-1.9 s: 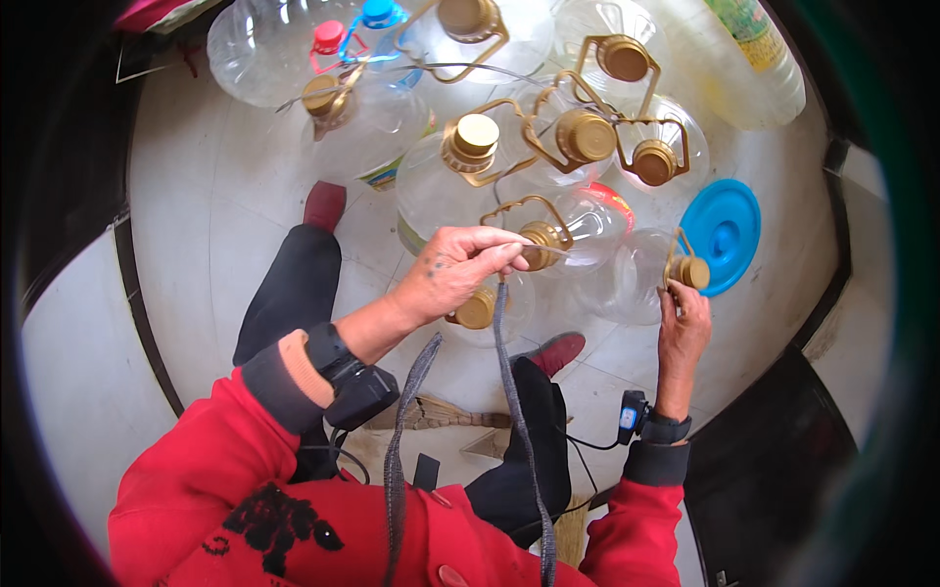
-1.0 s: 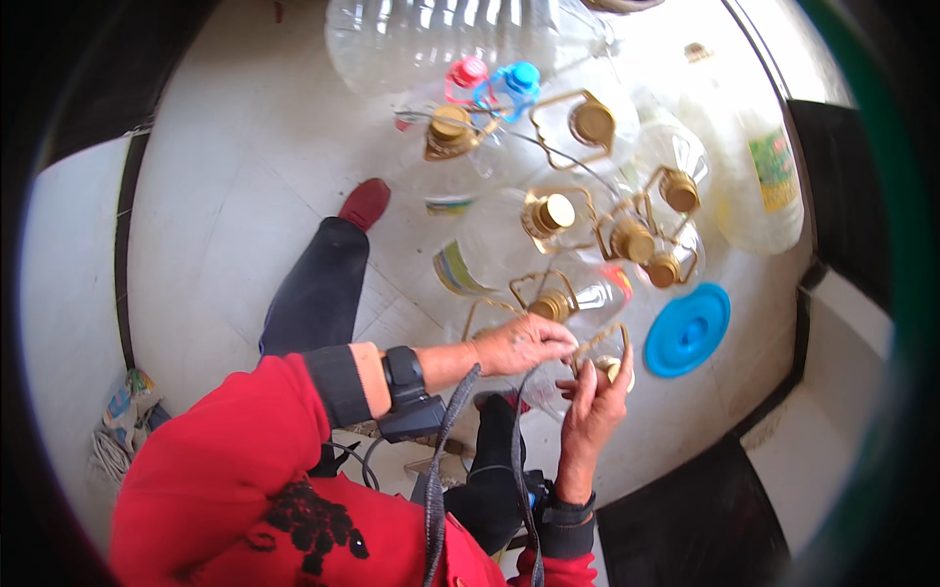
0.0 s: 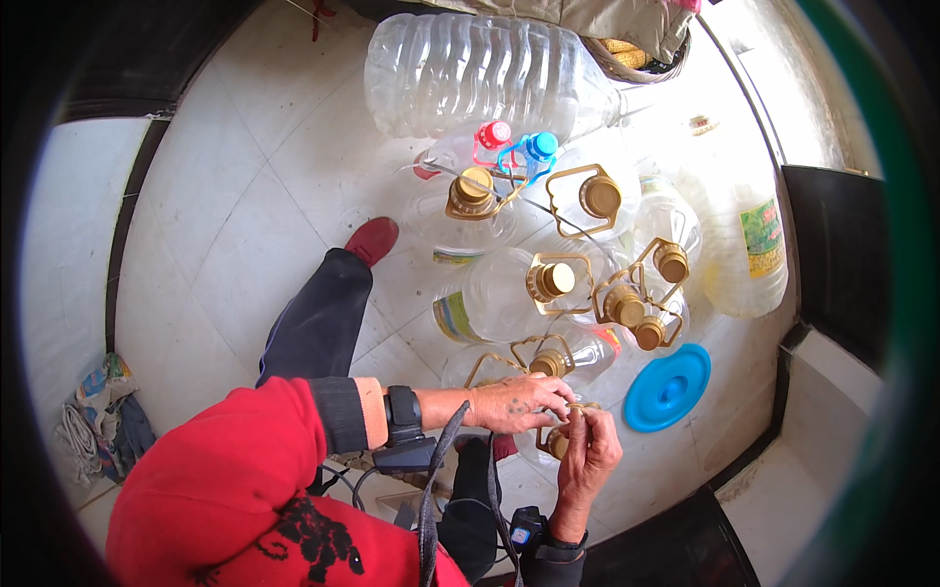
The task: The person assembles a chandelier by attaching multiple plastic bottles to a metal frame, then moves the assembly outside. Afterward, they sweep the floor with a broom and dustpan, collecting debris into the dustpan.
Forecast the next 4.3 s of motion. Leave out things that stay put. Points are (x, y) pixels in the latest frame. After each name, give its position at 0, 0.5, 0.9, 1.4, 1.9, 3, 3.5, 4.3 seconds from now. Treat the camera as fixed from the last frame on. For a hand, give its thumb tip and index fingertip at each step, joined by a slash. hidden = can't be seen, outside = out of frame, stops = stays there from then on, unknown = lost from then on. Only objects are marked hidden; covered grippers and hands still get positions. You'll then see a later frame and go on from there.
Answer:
bunch of plastic bottles strung on a cord: (551, 257) (547, 269) (549, 269) (549, 267) (553, 269) (546, 282) (530, 269) (528, 258)
clear bottle with gold cap and handle: (551, 443) (555, 431) (552, 428) (559, 413) (558, 419) (548, 422) (538, 403) (539, 402)
left hand: (549, 422)/(564, 414) (562, 373)/(567, 370) (558, 323)/(566, 320) (565, 357)/(579, 351) (560, 346)/(556, 358) (534, 296)/(540, 316) (518, 265)/(527, 282) (526, 283)/(538, 300)
right hand: (576, 416)/(578, 418) (616, 359)/(607, 367) (592, 348)/(588, 359) (609, 302)/(601, 314) (645, 280)/(648, 280) (642, 276)/(646, 281) (641, 241)/(650, 221) (542, 136)/(527, 144)

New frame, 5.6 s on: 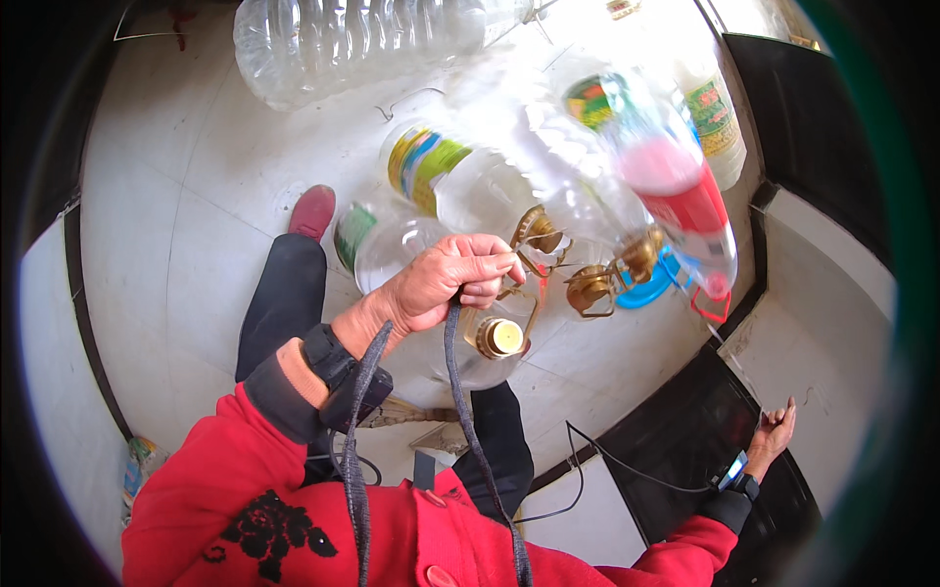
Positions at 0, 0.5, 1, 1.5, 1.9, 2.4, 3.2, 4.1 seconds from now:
bunch of plastic bottles strung on a cord: (536, 227) (536, 249) (500, 220) (501, 211) (512, 201) (504, 197) (467, 192) (467, 211)
left hand: (506, 255)/(515, 277) (484, 209)/(502, 225) (463, 189)/(479, 193) (471, 189)/(476, 181) (483, 197)/(481, 187) (480, 204)/(484, 195) (458, 190)/(475, 195) (469, 196)/(483, 203)
right hand: (793, 406)/(790, 394) (766, 409)/(762, 399) (630, 187)/(618, 183) (501, 188)/(490, 195) (480, 225)/(485, 225) (508, 248)/(491, 236) (584, 35)/(598, 34) (608, 19)/(602, 22)

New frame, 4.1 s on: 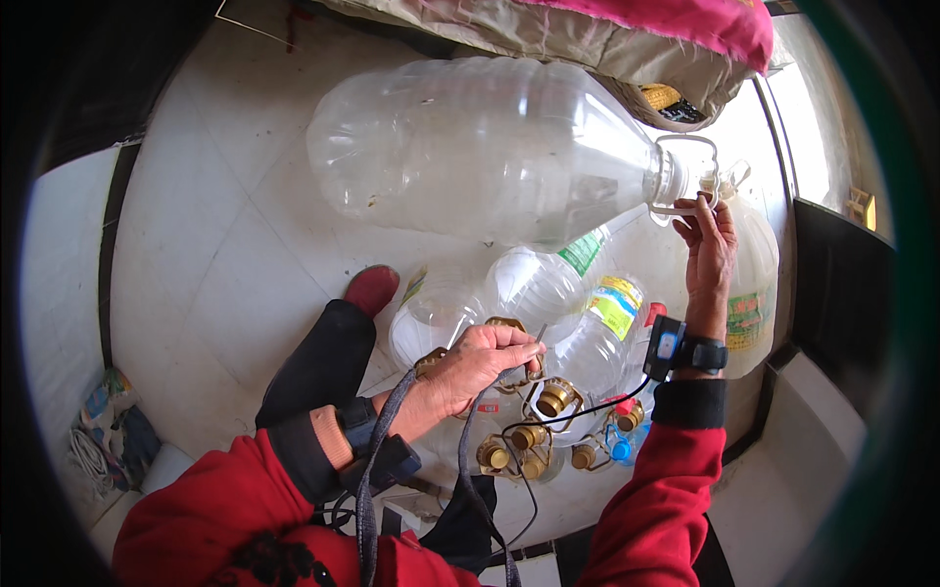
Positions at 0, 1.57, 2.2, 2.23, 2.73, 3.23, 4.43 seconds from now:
bunch of plastic bottles strung on a cord: (529, 360) (511, 413) (511, 399) (513, 400) (531, 398) (545, 437) (567, 436)
large clear ribbed jug with white handles: (485, 154) (406, 194) (430, 183) (440, 180) (597, 208) (528, 175) (527, 157)
left hand: (536, 350)/(543, 355) (534, 343)/(540, 347) (513, 303)/(526, 302) (516, 304)/(529, 304) (512, 283)/(527, 284) (543, 311)/(559, 301) (579, 325)/(578, 334)
right hand: (704, 201)/(698, 201) (554, 337)/(542, 321) (655, 283)/(644, 276) (670, 278)/(660, 271) (788, 254)/(779, 232) (644, 332)/(626, 318) (682, 302)/(675, 283)

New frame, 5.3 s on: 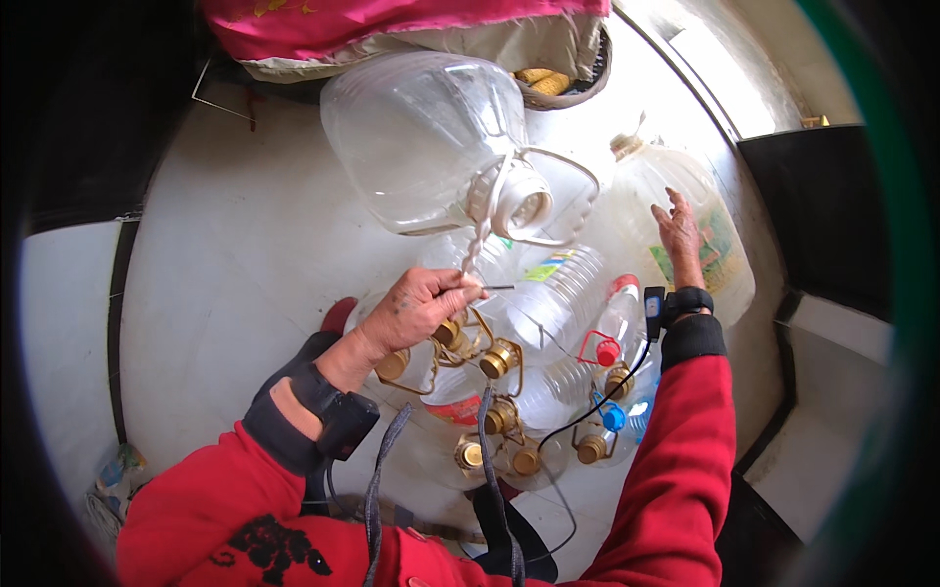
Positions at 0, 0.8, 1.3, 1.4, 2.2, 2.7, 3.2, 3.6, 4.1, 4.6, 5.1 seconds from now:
bunch of plastic bottles strung on a cord: (514, 360) (489, 330) (508, 368) (510, 376) (572, 512) (570, 533) (560, 538) (559, 540) (574, 535) (588, 567) (625, 586)
large clear ribbed jug with white handles: (433, 144) (429, 153) (434, 158) (432, 161) (389, 192) (468, 193) (547, 213) (636, 292) (647, 297) (694, 349) (804, 371)
large yellowish jug with green label: (687, 235) (706, 240) (719, 247) (723, 252) (682, 288) (720, 327) (723, 379) (718, 395) (715, 396) (739, 408) (761, 379)
left hand: (473, 294)/(483, 298) (417, 322)/(428, 330) (444, 314)/(454, 318) (447, 311)/(455, 316) (643, 394)/(641, 404) (668, 429)/(668, 435) (677, 457)/(672, 461) (671, 446)/(665, 463) (690, 430)/(692, 435) (686, 451)/(670, 444) (755, 481)/(753, 443)
right hand: (653, 208)/(667, 188) (630, 150)/(639, 145) (672, 188)/(676, 194) (690, 205)/(689, 217) (773, 360)/(760, 355) (729, 427)/(705, 410) (695, 448)/(685, 430) (684, 434)/(676, 424) (692, 433)/(688, 426) (796, 444)/(789, 437) (785, 494)/(775, 474)

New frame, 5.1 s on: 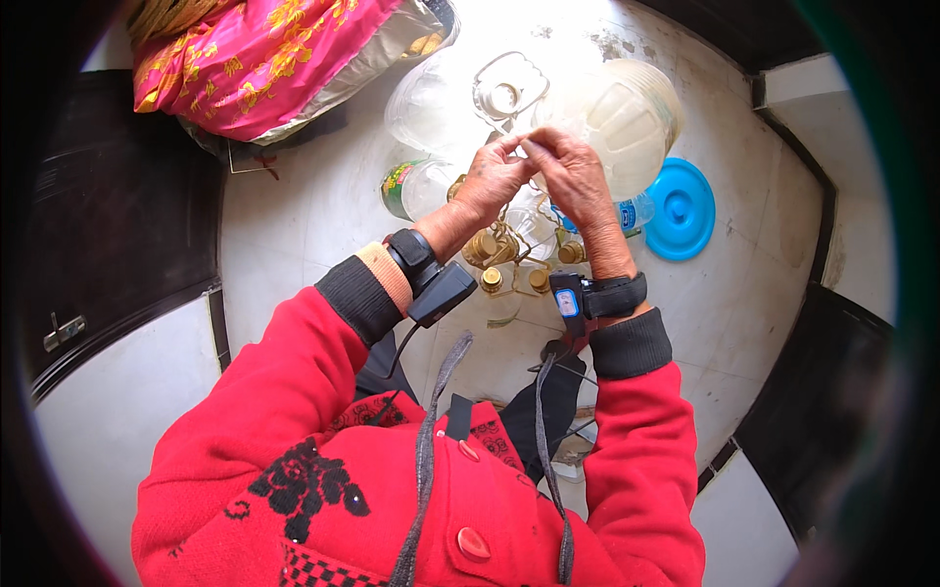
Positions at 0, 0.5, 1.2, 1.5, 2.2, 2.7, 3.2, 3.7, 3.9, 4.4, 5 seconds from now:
bunch of plastic bottles strung on a cord: (507, 242) (520, 237) (511, 240) (514, 238) (498, 240) (509, 229) (517, 223) (572, 200) (577, 192) (578, 202) (558, 233)
large clear ribbed jug with white handles: (448, 103) (475, 96) (480, 90) (484, 91) (486, 90) (488, 89) (487, 88) (469, 81) (447, 110) (438, 159) (429, 160)
large yellowish jug with green label: (617, 125) (602, 115) (594, 113) (596, 114) (597, 115) (599, 115) (603, 105) (580, 34) (530, 40) (515, 69) (529, 96)
left hand: (543, 154)/(545, 143) (537, 153)/(539, 175) (455, 114)/(460, 134) (446, 109)/(451, 130) unknown
right hand: (534, 142)/(531, 140) (572, 159)/(566, 161) (572, 258)/(576, 254) (561, 264)/(566, 259) (510, 268)/(514, 257) (507, 251)/(510, 235) (510, 234)/(514, 232) (630, 154)/(636, 153) (639, 164)/(644, 159) (621, 220)/(621, 217) (497, 230)/(491, 225)

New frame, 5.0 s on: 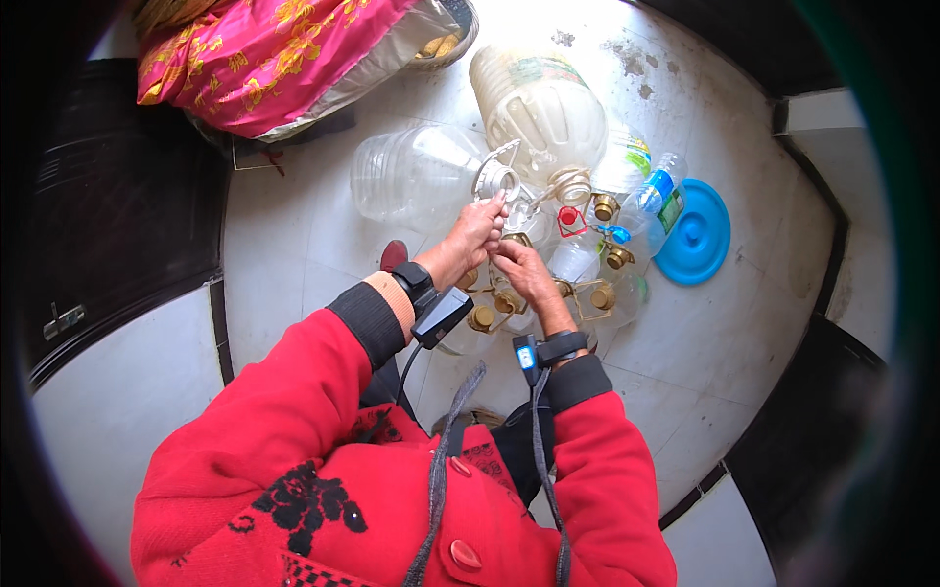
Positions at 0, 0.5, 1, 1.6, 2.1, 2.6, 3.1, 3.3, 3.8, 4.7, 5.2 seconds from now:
large yellowish jug with green label: (540, 114) (540, 119) (541, 118) (526, 123) (529, 125) (534, 122) (539, 130) stops
left hand: (503, 192)/(504, 212) (500, 203)/(509, 220) (490, 220)/(495, 223) (488, 267)/(489, 275) (489, 246)/(492, 240) (507, 265)/(508, 259) (507, 260)/(503, 249) (505, 259)/(504, 252) (502, 258)/(500, 257) (502, 254)/(499, 258) (490, 259)/(488, 265)
right hand: (495, 255)/(490, 248) (496, 263)/(494, 268) (523, 247)/(519, 248) (493, 245)/(496, 240) (510, 247)/(512, 245) (513, 248)/(519, 245) (511, 247)/(516, 247) (512, 250)/(515, 249) (508, 251)/(510, 249) (510, 241)/(508, 247) (564, 254)/(560, 258)

